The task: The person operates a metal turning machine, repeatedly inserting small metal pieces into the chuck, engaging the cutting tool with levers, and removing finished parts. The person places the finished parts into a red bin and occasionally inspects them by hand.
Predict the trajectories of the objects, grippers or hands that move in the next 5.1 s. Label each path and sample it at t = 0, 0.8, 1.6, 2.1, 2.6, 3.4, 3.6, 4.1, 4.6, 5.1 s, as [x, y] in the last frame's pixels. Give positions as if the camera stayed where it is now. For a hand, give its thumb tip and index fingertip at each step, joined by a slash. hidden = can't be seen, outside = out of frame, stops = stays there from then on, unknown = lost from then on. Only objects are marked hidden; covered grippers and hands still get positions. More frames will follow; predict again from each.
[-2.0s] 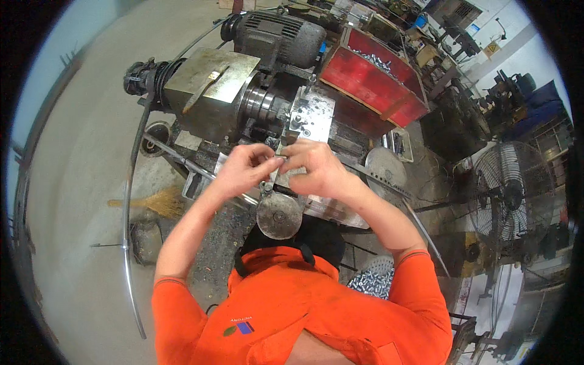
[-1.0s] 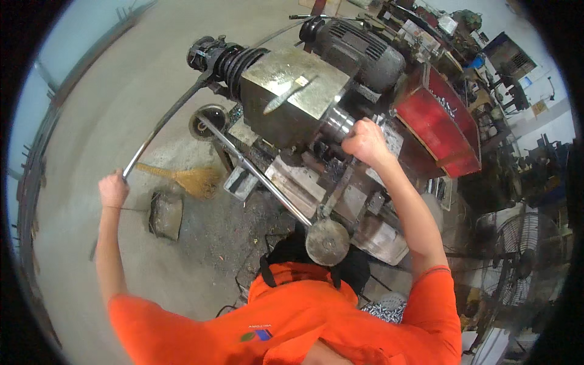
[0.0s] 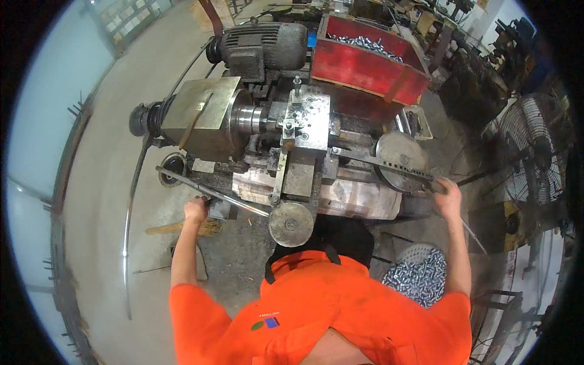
long curved steel clamping lever: [130, 205] [130, 205] [130, 205] [130, 205] [130, 205] [157, 222] [157, 214] [148, 207] [137, 180] [149, 206]
steel feed lever on large disc: [464, 222] [407, 246] [453, 217] [458, 220] stops
left hand: [208, 208]/[202, 201] [188, 176]/[188, 176] [192, 171]/[194, 175] [221, 207]/[211, 210] [221, 214]/[210, 208] [159, 235]/[154, 244] [166, 242]/[160, 244] [155, 217]/[155, 213] [147, 206]/[148, 205] [158, 213]/[155, 210]
right hand: [438, 197]/[441, 182] [398, 285]/[392, 276] [457, 231]/[467, 220] [398, 248]/[406, 233] [399, 204]/[398, 190] [271, 131]/[275, 125] [306, 108]/[312, 105] [406, 179]/[403, 161] [423, 263]/[426, 263] [423, 256]/[426, 257]

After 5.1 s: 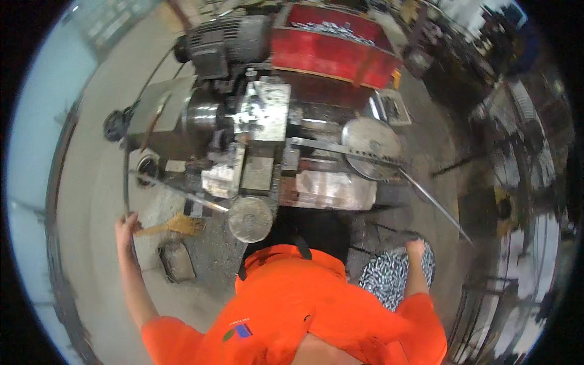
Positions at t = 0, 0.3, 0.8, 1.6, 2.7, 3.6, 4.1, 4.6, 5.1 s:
long curved steel clamping lever: [127, 210] [126, 230] [126, 230] [126, 230] [130, 245] [110, 226] [114, 218] stops
steel feed lever on large disc: [437, 204] [437, 204] [437, 204] [437, 204] [437, 204] [437, 204] [437, 204] [442, 207] [409, 222]
small metal sleeve: hidden [417, 230] [285, 179] hidden hidden hidden hidden [230, 118] [230, 118]
left hand: [136, 216]/[133, 213] [150, 202]/[143, 192] [277, 186]/[277, 194] [244, 160]/[253, 173] [131, 250]/[123, 243] [111, 248]/[110, 248] [129, 227]/[120, 223] [185, 208]/[184, 203] [159, 176]/[164, 181]
right hand: [410, 245]/[413, 246] [410, 239]/[415, 231] [292, 226]/[273, 201] [258, 197]/[243, 186] [240, 121]/[241, 117] [239, 117]/[238, 114] [258, 130]/[248, 118] [412, 187]/[412, 174] [412, 256]/[415, 253]

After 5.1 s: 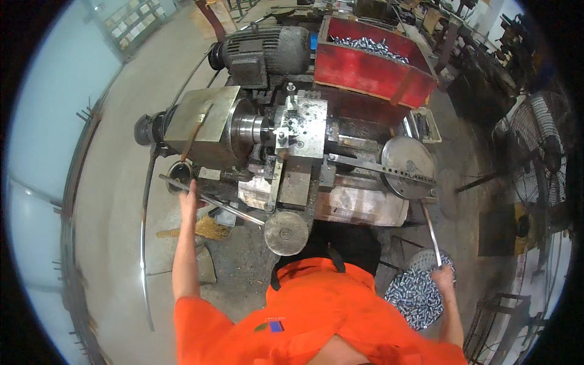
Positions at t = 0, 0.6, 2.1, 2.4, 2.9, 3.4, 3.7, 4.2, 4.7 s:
long curved steel clamping lever: [143, 219] [143, 219] [143, 219] [143, 219] [160, 231] stops
steel feed lever on large disc: [433, 240] [411, 248] [465, 237] [460, 232] stops
small metal sleeve: [270, 130] [270, 130] [270, 130] [270, 130] [284, 161] [299, 198] [312, 211] [320, 208] [322, 206]
left hand: [192, 181]/[196, 186] [193, 181]/[198, 186] [228, 221]/[220, 216] [166, 208]/[162, 204] [171, 243]/[164, 250] [290, 199]/[282, 201] [304, 201]/[314, 217] [302, 208]/[304, 214] [312, 207]/[312, 218]
right hand: [434, 273]/[436, 271] [400, 285]/[397, 275] [447, 207]/[452, 195] [314, 139]/[304, 122] [272, 135]/[276, 129] [307, 228]/[300, 211] [322, 242]/[313, 224] [328, 236]/[318, 218] [328, 231]/[317, 215]

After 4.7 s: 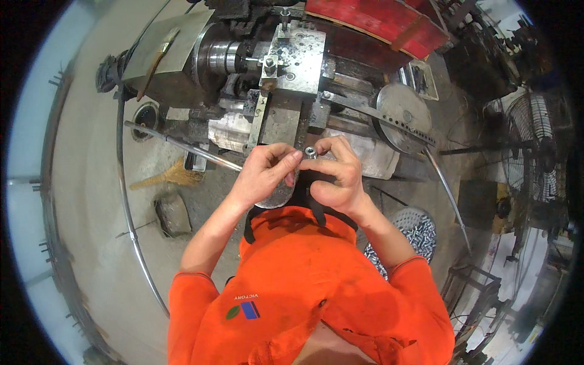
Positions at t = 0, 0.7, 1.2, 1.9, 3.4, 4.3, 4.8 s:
small metal sleeve: [310, 151] [312, 166] [317, 165] [323, 180] [301, 177] [307, 176] [307, 173]
left hand: [300, 153]/[299, 165] [308, 159]/[304, 174] [319, 166]/[310, 178] [317, 176]/[315, 190] [291, 180]/[310, 165] [301, 181]/[312, 172] [299, 175]/[314, 173]
right hand: [318, 182]/[305, 162] [320, 193]/[307, 173] [322, 196]/[311, 177] [334, 208]/[319, 189] [322, 209]/[312, 173] [330, 209]/[322, 178] [331, 210]/[322, 183]

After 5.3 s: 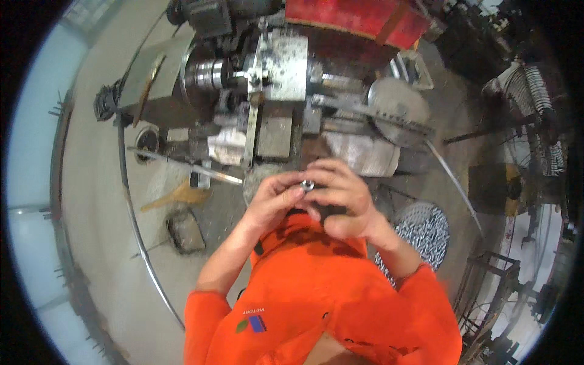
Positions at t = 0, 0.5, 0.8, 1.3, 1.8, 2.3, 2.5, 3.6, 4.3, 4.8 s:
long curved steel clamping lever: [129, 205] [129, 205] [129, 205] [129, 205] [129, 205] [129, 205] [129, 205] [126, 211] [124, 202] [114, 199]
small metal sleeve: hidden hidden hidden hidden hidden [415, 220] [358, 181] hidden hidden hidden
left hand: [299, 189]/[316, 180] [260, 169]/[272, 162] [242, 163]/[246, 155] [205, 143]/[206, 137] [198, 145]/[198, 140] [206, 148]/[205, 138] [279, 146]/[281, 148] [128, 195]/[123, 187] [131, 243]/[129, 243] [127, 199]/[119, 195]
right hand: [328, 218]/[310, 195] [389, 107]/[373, 81] [388, 23]/outside [446, 212]/[447, 198] [411, 236]/[411, 229] [412, 228]/[416, 214] [373, 216]/[364, 192] [255, 88]/[251, 81] [254, 87]/[250, 82] [267, 93]/[253, 78]

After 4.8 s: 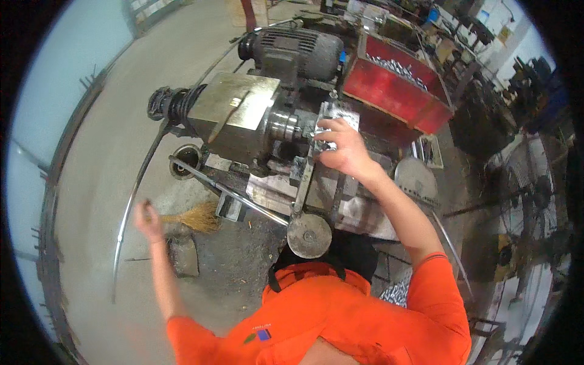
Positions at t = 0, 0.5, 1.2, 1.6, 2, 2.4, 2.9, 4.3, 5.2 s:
long curved steel clamping lever: [132, 196] [132, 196] [132, 196] [132, 196] [132, 196] [132, 196] [132, 196] [149, 202] [163, 211]
steel feed lever on large disc: [454, 255] [455, 251] [414, 261] [415, 257] [453, 243] [462, 244] stops
steel tool block carriage: [339, 120] [339, 120] [338, 137] [344, 136] stops
small metal sleeve: hidden [296, 132] [296, 132] [296, 132] [296, 132] [296, 132] [296, 132] hidden [306, 150]
left hand: [152, 205]/[145, 197] [213, 208]/[211, 200] [197, 172]/[191, 171] [196, 169]/[190, 170] [203, 167]/[202, 170] [222, 206]/[210, 206] [228, 213]/[218, 208] [149, 223]/[144, 229] [174, 229]/[165, 230]
right hand: [326, 156]/[319, 140] [445, 239]/[452, 224] [401, 298]/[398, 291] [398, 297]/[397, 290] [455, 256]/[464, 247] [417, 262]/[429, 248] [420, 223]/[419, 207] [304, 133]/[305, 128] [319, 170]/[313, 159]

